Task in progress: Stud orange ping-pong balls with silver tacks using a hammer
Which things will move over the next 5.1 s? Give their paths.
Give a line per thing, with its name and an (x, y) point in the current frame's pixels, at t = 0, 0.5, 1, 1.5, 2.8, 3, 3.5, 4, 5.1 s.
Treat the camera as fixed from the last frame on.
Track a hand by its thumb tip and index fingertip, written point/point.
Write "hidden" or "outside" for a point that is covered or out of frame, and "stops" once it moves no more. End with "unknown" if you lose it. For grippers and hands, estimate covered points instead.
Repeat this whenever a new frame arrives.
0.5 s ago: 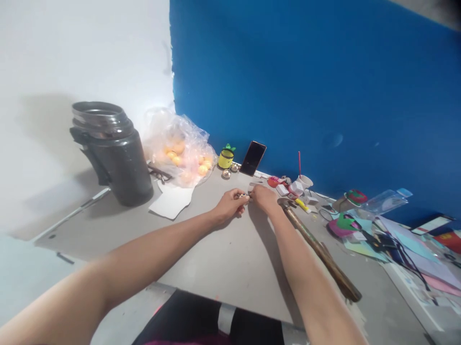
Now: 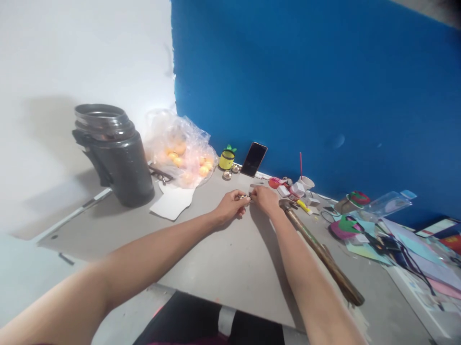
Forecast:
tack-studded orange ping-pong ball: (242, 199) (243, 199) (251, 209) (247, 202) (249, 199) (249, 201) (245, 203) (242, 206) (249, 203)
left hand: (253, 199)/(247, 200) (253, 199)/(247, 200) (258, 215)/(260, 208) (255, 208)/(254, 200) (255, 204)/(254, 196) (252, 204)/(254, 197) (247, 194)/(251, 198) (247, 196)/(250, 202) (258, 207)/(255, 201)
right hand: (254, 196)/(252, 197) (256, 194)/(255, 198) (257, 209)/(259, 209) (259, 203)/(261, 205) (260, 201)/(259, 206) (261, 200)/(261, 205) (264, 200)/(262, 202) (260, 203)/(260, 203) (261, 203)/(260, 204)

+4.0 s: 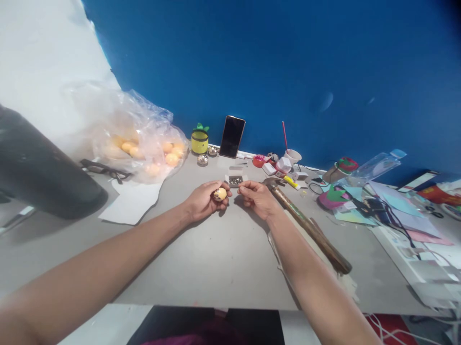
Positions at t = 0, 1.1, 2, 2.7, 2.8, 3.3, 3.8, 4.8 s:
tack-studded orange ping-pong ball: (220, 195) (226, 191) (229, 193) (228, 197) stops
left hand: (224, 183)/(228, 188) (235, 194)/(234, 186) (237, 200)/(236, 186) (232, 206)/(237, 184) (231, 207)/(238, 185) (231, 207)/(238, 187) (232, 207)/(239, 189) (235, 206)/(240, 191)
right hand: (238, 189)/(240, 188) (238, 190)/(239, 190) (235, 193)/(237, 193) (233, 196)/(236, 196) (233, 196)/(236, 197) (232, 198)/(235, 199) stops

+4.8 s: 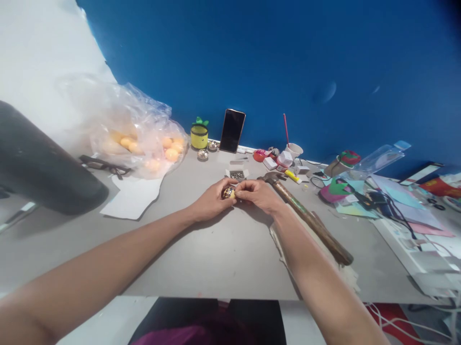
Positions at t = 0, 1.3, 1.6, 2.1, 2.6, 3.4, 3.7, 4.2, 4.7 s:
tack-studded orange ping-pong ball: (229, 194) (229, 190) (226, 193) (224, 188) (218, 187) (225, 185) stops
wooden-handled claw hammer: (305, 215) (305, 215) (305, 215) (305, 215) (305, 215) (307, 212) (299, 199) (287, 191) (289, 196)
left hand: (237, 200)/(241, 185) (235, 197)/(240, 182) (232, 188)/(236, 182) (228, 183)/(232, 181) (222, 184)/(225, 183) (233, 193)/(232, 181) stops
right hand: (234, 194)/(238, 195) (235, 187)/(238, 189) (235, 190)/(238, 193) (244, 185)/(244, 188) (260, 178)/(258, 178) (270, 184)/(276, 184) (267, 177)/(271, 176) (252, 176)/(255, 170) (250, 179)/(253, 172)

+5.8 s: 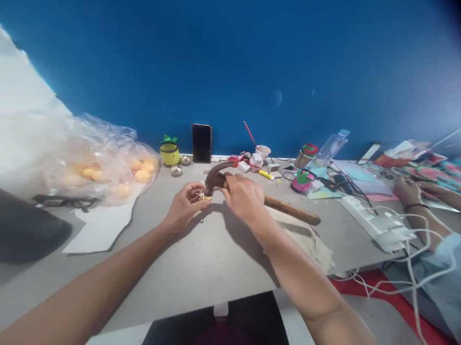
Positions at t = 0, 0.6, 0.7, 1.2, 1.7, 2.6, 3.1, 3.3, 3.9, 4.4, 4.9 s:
tack-studded orange ping-pong ball: (202, 196) (202, 197) (202, 196) (201, 196) (200, 197) (201, 191) (193, 189) (193, 189) (196, 191) (200, 194) (202, 195)
wooden-handled claw hammer: (263, 198) (290, 203) (288, 201) (286, 211) (285, 211) (280, 210) (277, 215) stops
silver tack: (202, 220) (202, 220) (202, 220) (202, 220) (202, 220) (202, 220) hidden hidden hidden (211, 203) (214, 201)
left hand: (212, 200)/(204, 188) (211, 199)/(209, 192) (210, 199)/(208, 191) (211, 200)/(208, 192) (212, 200)/(207, 191) (209, 190)/(206, 187) (201, 188)/(198, 186) (202, 191)/(199, 185) (205, 197)/(202, 185) (206, 199)/(202, 188) (210, 199)/(209, 188)
right hand: (225, 187)/(227, 180) (258, 182)/(262, 176) (256, 183)/(260, 178) (263, 196)/(266, 189) (266, 196)/(270, 192) (251, 191)/(252, 187) (200, 221)/(200, 223) (202, 218)/(201, 222) (200, 221)/(201, 225) (211, 206)/(212, 206) (213, 196)/(218, 201)

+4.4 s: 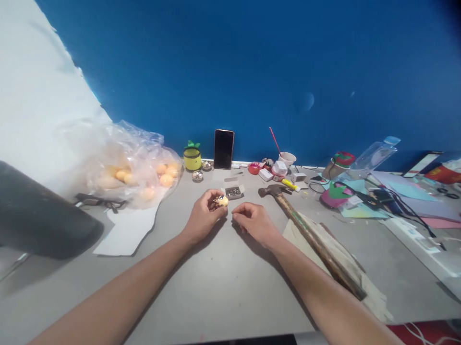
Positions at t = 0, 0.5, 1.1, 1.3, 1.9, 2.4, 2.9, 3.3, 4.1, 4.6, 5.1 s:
tack-studded orange ping-pong ball: (221, 202) (223, 204) (226, 207) (227, 211) (227, 214) stops
left hand: (228, 209)/(224, 197) (232, 209)/(231, 197) (232, 215)/(236, 200) (232, 217)/(238, 202) (237, 221)/(239, 204) (239, 217)/(238, 214) (238, 215)/(235, 213) (241, 214)/(237, 210) (235, 219)/(229, 208) (233, 219)/(235, 213) (232, 218)/(234, 213)
right hand: (233, 217)/(233, 217) (236, 208)/(240, 212) (235, 211)/(238, 211) (234, 212)/(236, 212) (232, 217)/(234, 219) stops

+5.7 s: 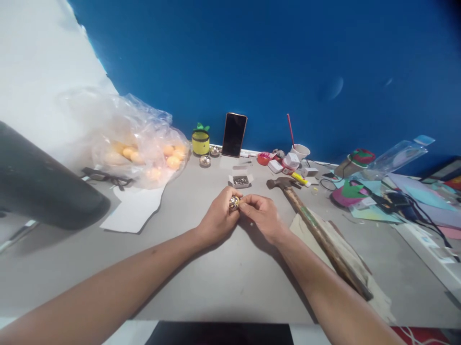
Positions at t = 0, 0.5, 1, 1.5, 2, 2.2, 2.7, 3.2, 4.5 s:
tack-studded orange ping-pong ball: (234, 202) (234, 203) (234, 204) (233, 202) (228, 202) (226, 200) (237, 195) (239, 193) (240, 201)
left hand: (239, 208)/(240, 201) (240, 206)/(242, 201) (244, 213)/(246, 198) (244, 209)/(238, 206) (234, 182)/(234, 197) (231, 179)/(234, 193) (246, 204)/(243, 190) (243, 195)/(246, 187) (244, 196)/(244, 199)
right hand: (238, 204)/(240, 210) (240, 203)/(240, 207) (238, 200)/(245, 208) (244, 194)/(248, 210) (244, 194)/(250, 209) (244, 193)/(252, 209) (246, 193)/(250, 202) (243, 199)/(241, 189) (236, 208)/(236, 192)

